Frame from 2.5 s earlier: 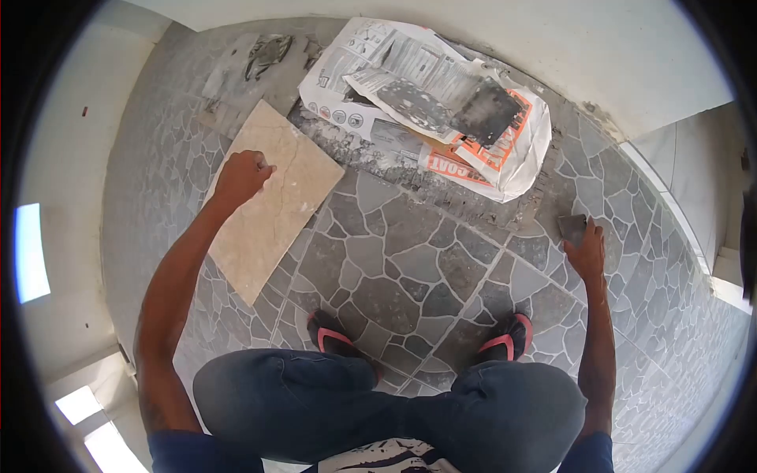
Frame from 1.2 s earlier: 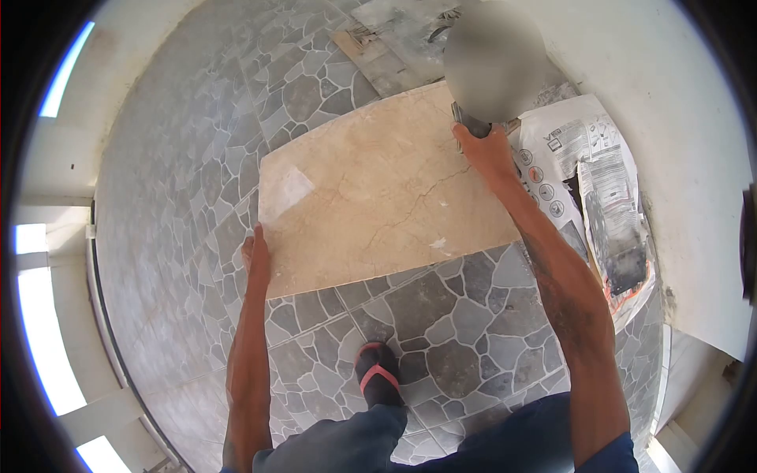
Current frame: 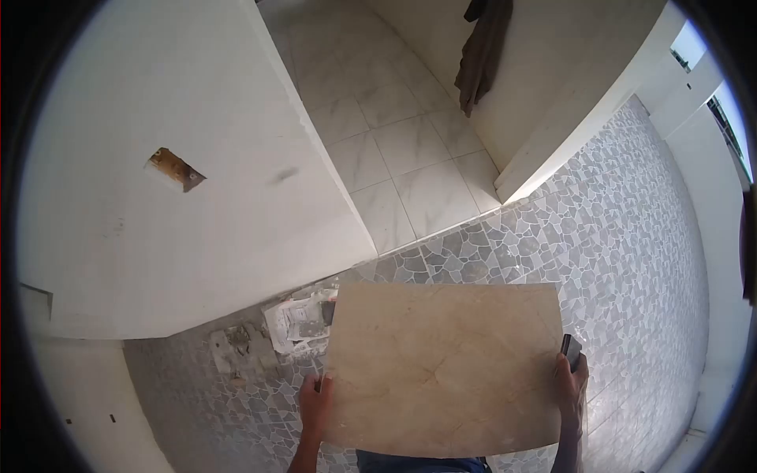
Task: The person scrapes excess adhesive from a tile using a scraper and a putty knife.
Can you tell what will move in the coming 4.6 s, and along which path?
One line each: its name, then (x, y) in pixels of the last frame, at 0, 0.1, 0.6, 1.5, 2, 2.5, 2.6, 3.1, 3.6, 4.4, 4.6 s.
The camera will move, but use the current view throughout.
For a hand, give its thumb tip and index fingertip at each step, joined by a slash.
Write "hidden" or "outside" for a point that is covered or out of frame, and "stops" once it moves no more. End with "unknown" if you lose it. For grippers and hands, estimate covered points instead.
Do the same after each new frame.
large beige marble-pattern tile: (444, 369) (481, 349) (544, 159) outside outside outside outside outside outside outside outside
small dark flat scraper: (571, 350) (601, 346) (666, 211) outside outside outside outside outside outside outside outside
left hand: (328, 378)/(324, 385) (356, 343)/(347, 352) (425, 171)/(412, 182) (318, 27)/(327, 32) (289, 0)/(295, 2) outside outside outside outside outside outside
right hand: (561, 356)/(569, 353) (593, 350)/(598, 351) (659, 202)/(663, 218) outside outside outside outside outside outside outside outside

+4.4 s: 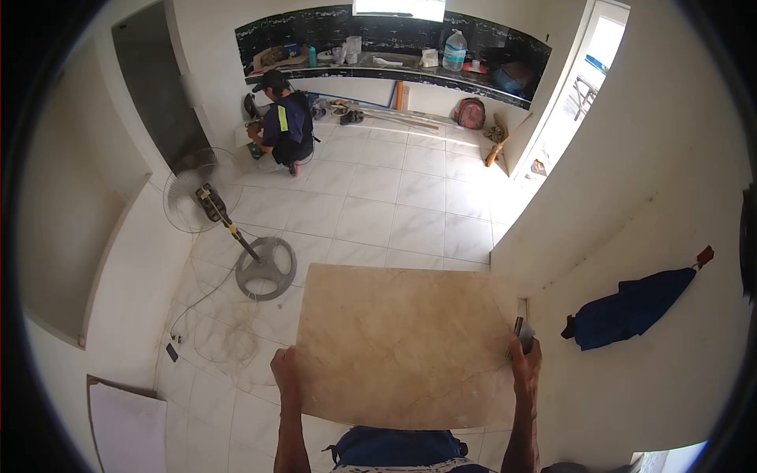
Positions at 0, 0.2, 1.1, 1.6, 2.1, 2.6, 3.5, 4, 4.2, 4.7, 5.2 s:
large beige marble-pattern tile: (406, 348) (416, 282) (422, 118) (422, 103) (413, 123) (407, 151) (404, 157) stops
small dark flat scraper: (523, 333) (511, 263) (470, 104) (455, 94) (441, 116) (429, 144) (425, 149) stops
left hand: (293, 348)/(292, 363) (312, 289)/(314, 302) (370, 116)/(369, 124) (385, 100)/(385, 106) (381, 121)/(380, 125) (380, 149)/(380, 152) (378, 159)/(375, 162) stops
right hand: (513, 338)/(522, 337) (503, 263)/(511, 272) (464, 101)/(472, 111) (451, 92)/(456, 98) (438, 115)/(443, 119) (427, 143)/(432, 147) (423, 149)/(427, 152) stops

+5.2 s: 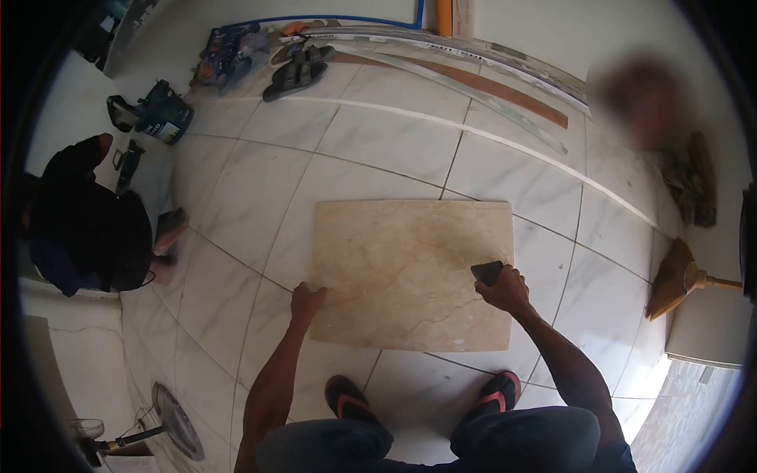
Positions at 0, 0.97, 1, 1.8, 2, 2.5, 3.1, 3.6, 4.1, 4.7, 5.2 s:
small dark flat scraper: (487, 272) (436, 204) (441, 205) (448, 197) (451, 199) (448, 193) (447, 216) (451, 234) (464, 236) (488, 235) (488, 235)
left hand: (325, 290)/(312, 292) (533, 468)/(589, 427) (532, 471)/(586, 433) outside/(518, 463) outside/(530, 470) (385, 220)/(386, 206) (353, 226)/(351, 219) (379, 214)/(380, 208) (399, 195)/(398, 193) outside unknown
right hand: (478, 288)/(504, 272) (442, 210)/(448, 199) (447, 212)/(451, 200) (452, 212)/(456, 199) (453, 212)/(459, 201) (451, 213)/(459, 202) (450, 232)/(457, 216) (453, 252)/(456, 234) (434, 223)/(451, 209) unknown

